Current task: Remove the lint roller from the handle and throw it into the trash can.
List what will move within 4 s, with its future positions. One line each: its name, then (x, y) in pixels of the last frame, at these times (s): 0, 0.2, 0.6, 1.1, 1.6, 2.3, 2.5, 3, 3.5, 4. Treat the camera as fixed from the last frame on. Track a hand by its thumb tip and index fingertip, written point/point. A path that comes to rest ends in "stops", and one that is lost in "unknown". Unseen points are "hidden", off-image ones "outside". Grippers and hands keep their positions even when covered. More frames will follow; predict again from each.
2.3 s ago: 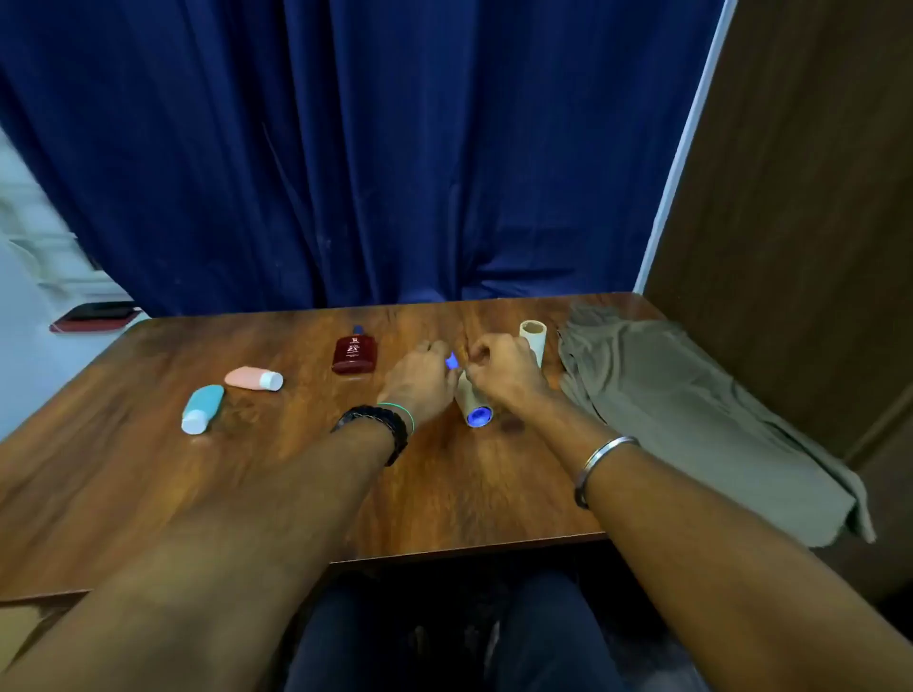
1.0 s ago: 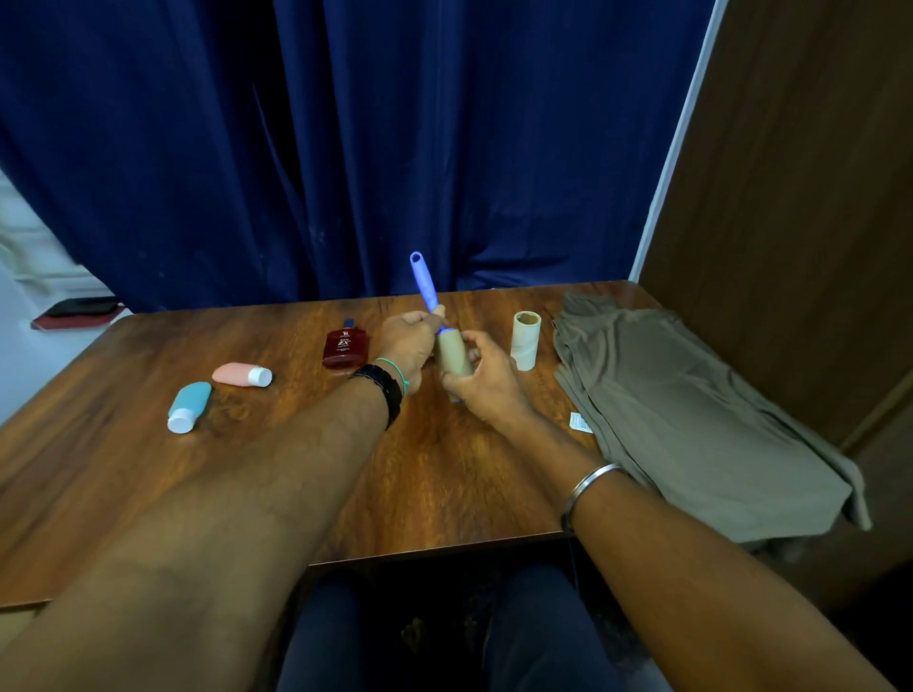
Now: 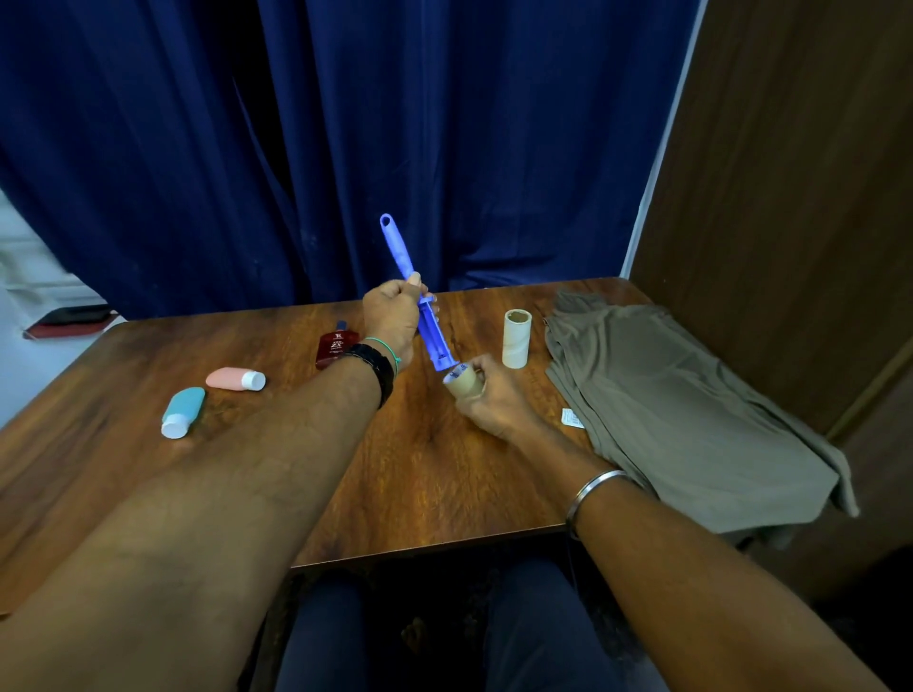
blue lint roller handle: (418, 293) (419, 296) (419, 306) (425, 346) stops
empty brown cardboard roll: (464, 382) (473, 375) (472, 359) (461, 364) (458, 371) (272, 441) (170, 516) outside outside outside
left hand: (417, 280)/(426, 294) (418, 282)/(429, 296) (423, 300)/(427, 315) (431, 357)/(433, 347) (422, 355)/(413, 334) (262, 426)/(266, 437) (153, 514)/(145, 515) outside outside outside
right hand: (456, 403)/(463, 374) (463, 397)/(469, 365) (464, 369)/(468, 336) (455, 373)/(463, 339) (448, 372)/(457, 338) (283, 441)/(294, 415) (196, 513)/(192, 480) outside outside outside

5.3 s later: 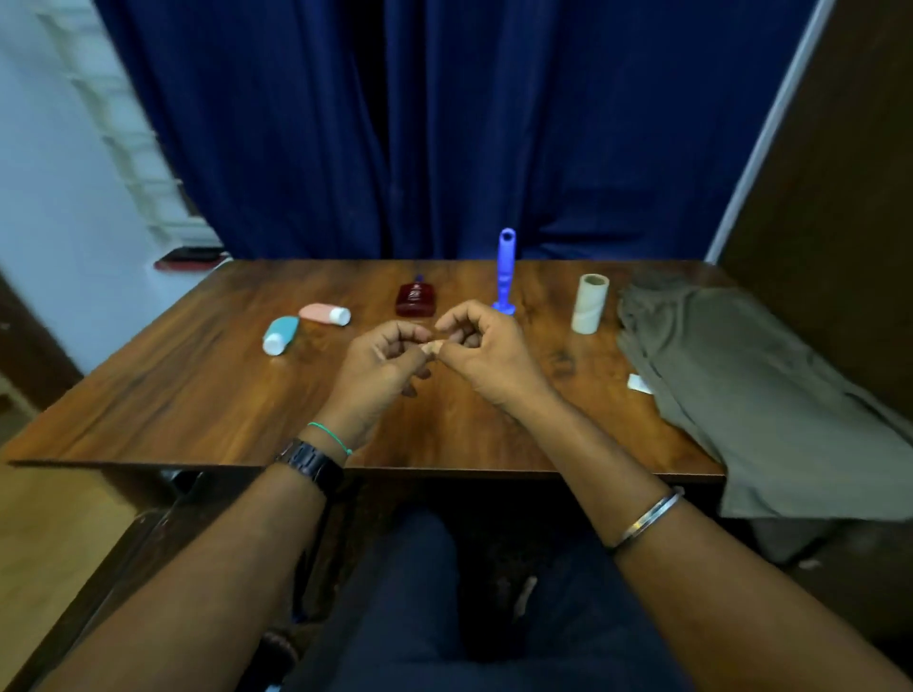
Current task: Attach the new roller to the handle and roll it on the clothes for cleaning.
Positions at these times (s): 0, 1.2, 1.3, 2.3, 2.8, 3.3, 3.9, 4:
blue lint roller handle: (504, 291) (546, 258) (547, 258) (511, 211) (510, 216) (511, 231) (524, 244) (523, 243)
white lint refill roll: (589, 304) (592, 297) (591, 297) (548, 306) (542, 303) (539, 319) (537, 297) (537, 300)
left hand: (430, 351)/(430, 342) (566, 269)/(560, 267) (566, 266)/(562, 266) (525, 205)/(528, 217) (526, 213)/(528, 224) (526, 233)/(529, 242) (521, 231)/(543, 256) (526, 240)/(544, 257)
right hand: (433, 347)/(441, 333) (571, 300)/(621, 284) (569, 304)/(611, 286) (526, 312)/(544, 290) (521, 308)/(538, 288) (519, 316)/(533, 302) (521, 287)/(528, 281) (521, 289)/(533, 283)

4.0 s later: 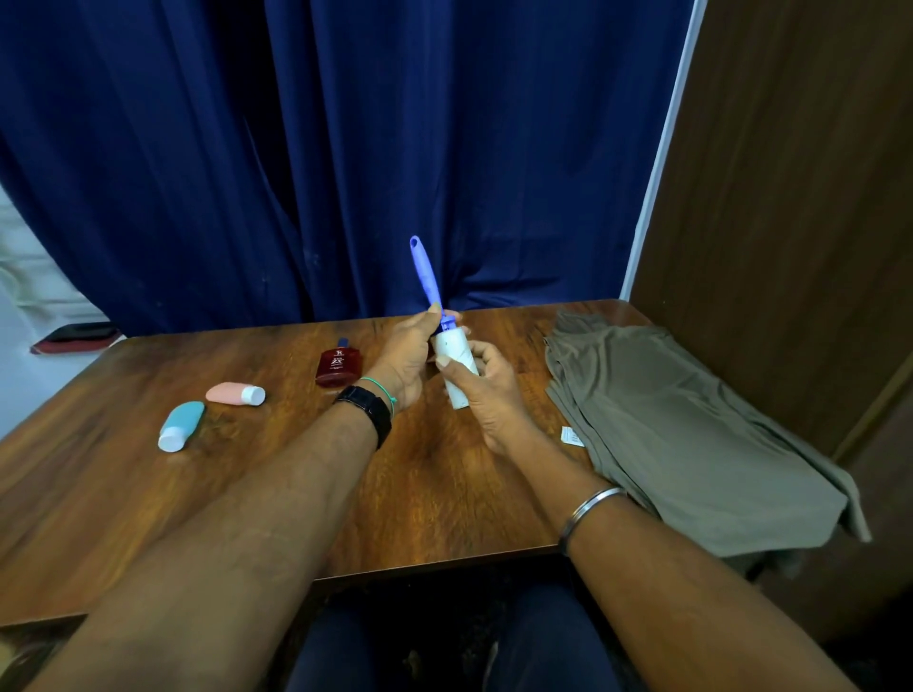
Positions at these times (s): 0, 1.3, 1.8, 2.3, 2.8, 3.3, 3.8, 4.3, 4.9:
blue lint roller handle: (438, 310) (450, 309) (495, 341) (607, 386) (682, 424) (693, 421) (714, 394) (670, 413) (684, 404)
white lint refill roll: (458, 367) (453, 360) (462, 375) (567, 374) (643, 400) (656, 398) (680, 371) (635, 393) (648, 380)
left hand: (440, 306)/(460, 321) (464, 313)/(462, 325) (504, 358)/(479, 366) (570, 338)/(542, 350) (678, 461)/(606, 396) (673, 471)/(590, 396) stops
right hand: (439, 359)/(453, 348) (453, 345)/(445, 345) (523, 355)/(509, 324) (609, 396)/(606, 389) (680, 436)/(683, 425) (690, 429)/(691, 426) (717, 405)/(716, 404) (669, 422)/(671, 423) (686, 412)/(687, 417)

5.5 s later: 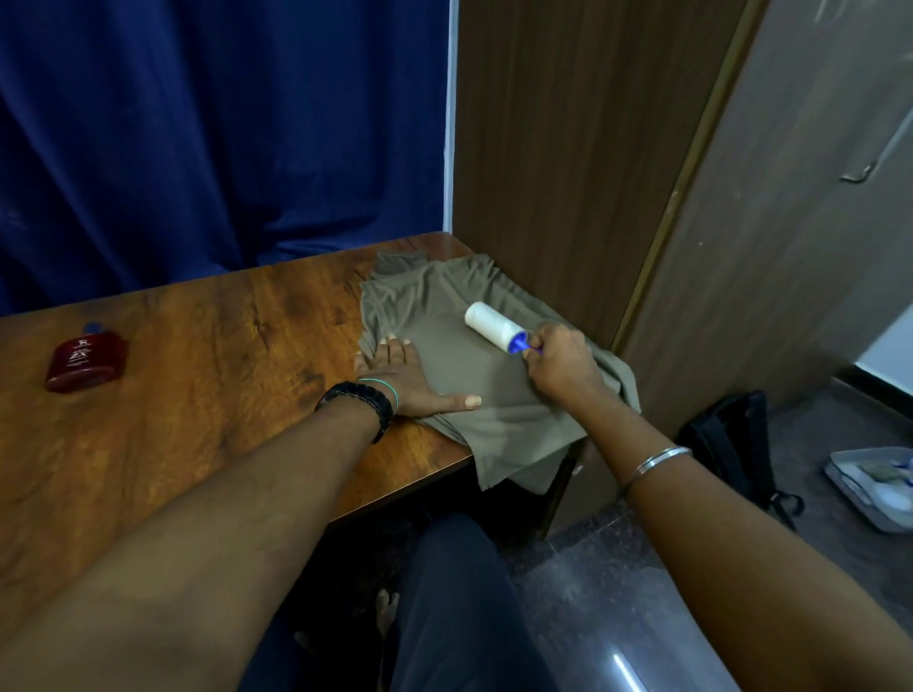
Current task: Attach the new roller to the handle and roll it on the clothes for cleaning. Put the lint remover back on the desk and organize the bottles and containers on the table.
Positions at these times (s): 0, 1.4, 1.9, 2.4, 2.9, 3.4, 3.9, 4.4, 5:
blue lint roller handle: (524, 345) (547, 337) (458, 323) (350, 269) (293, 231) (292, 244) stops
white lint refill roll: (495, 327) (516, 311) (434, 322) (339, 311) (293, 276) stops
left hand: (481, 396)/(404, 339) (504, 385)/(440, 315) (435, 343)/(434, 301) (352, 311)/(336, 295) (300, 316)/(260, 290) (284, 315)/(270, 302) (290, 315)/(272, 296) (247, 303)/(222, 286) (41, 387)/(32, 393)
right hand: (529, 353)/(532, 354) (555, 343)/(558, 352) (484, 325)/(489, 310) (337, 316)/(343, 304) (282, 274)/(294, 259) (286, 284)/(296, 259) (281, 287)/(300, 258) (234, 282)/(257, 263) (100, 355)/(106, 352)

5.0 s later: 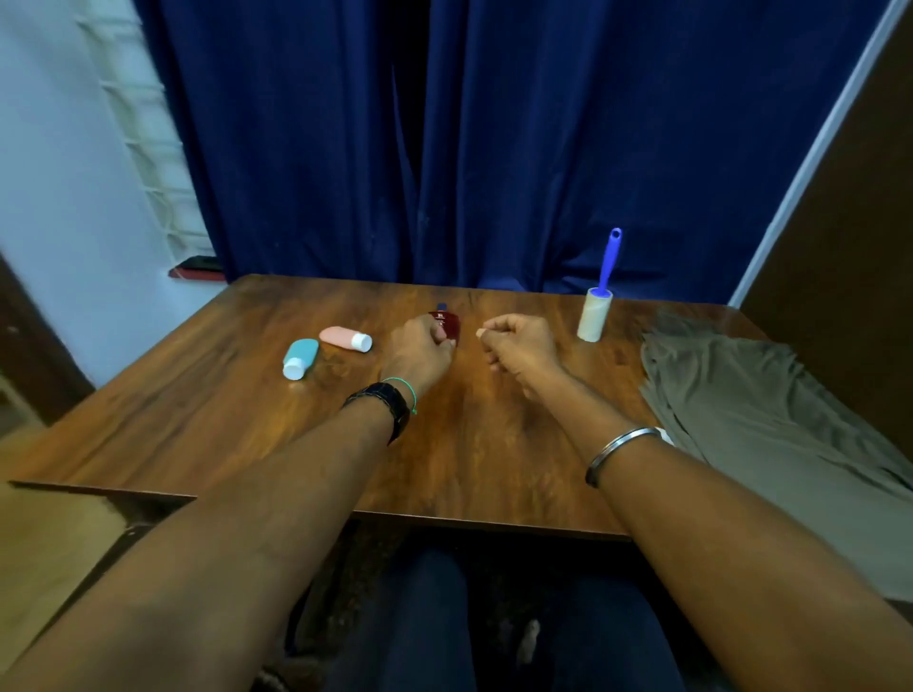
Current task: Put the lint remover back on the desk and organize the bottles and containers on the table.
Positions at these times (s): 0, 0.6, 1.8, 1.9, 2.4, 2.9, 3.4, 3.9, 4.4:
dark red perfume bottle: (445, 324) (439, 327) (530, 299) stops
teal travel bottle: (300, 358) (300, 358) (300, 358) (300, 358) (300, 358) (300, 358) (304, 347) (314, 331) (408, 287)
pink travel bottle: (345, 338) (345, 338) (345, 338) (345, 338) (345, 338) (345, 338) (342, 336) (346, 327) (448, 287)
left hand: (448, 342)/(445, 344) (426, 316)/(420, 323) (520, 302)/(515, 293) (522, 299)/(516, 291) (516, 303)/(503, 287) (441, 312)/(444, 315) (308, 339)/(284, 347) (334, 336)/(302, 339) (424, 307)/(397, 285)
right hand: (482, 332)/(484, 331) (453, 323)/(454, 324) (538, 305)/(544, 291) (540, 302)/(546, 289) (534, 312)/(552, 294) (458, 319)/(461, 309) (346, 338)/(354, 334) (353, 340)/(366, 319) (437, 305)/(455, 288)

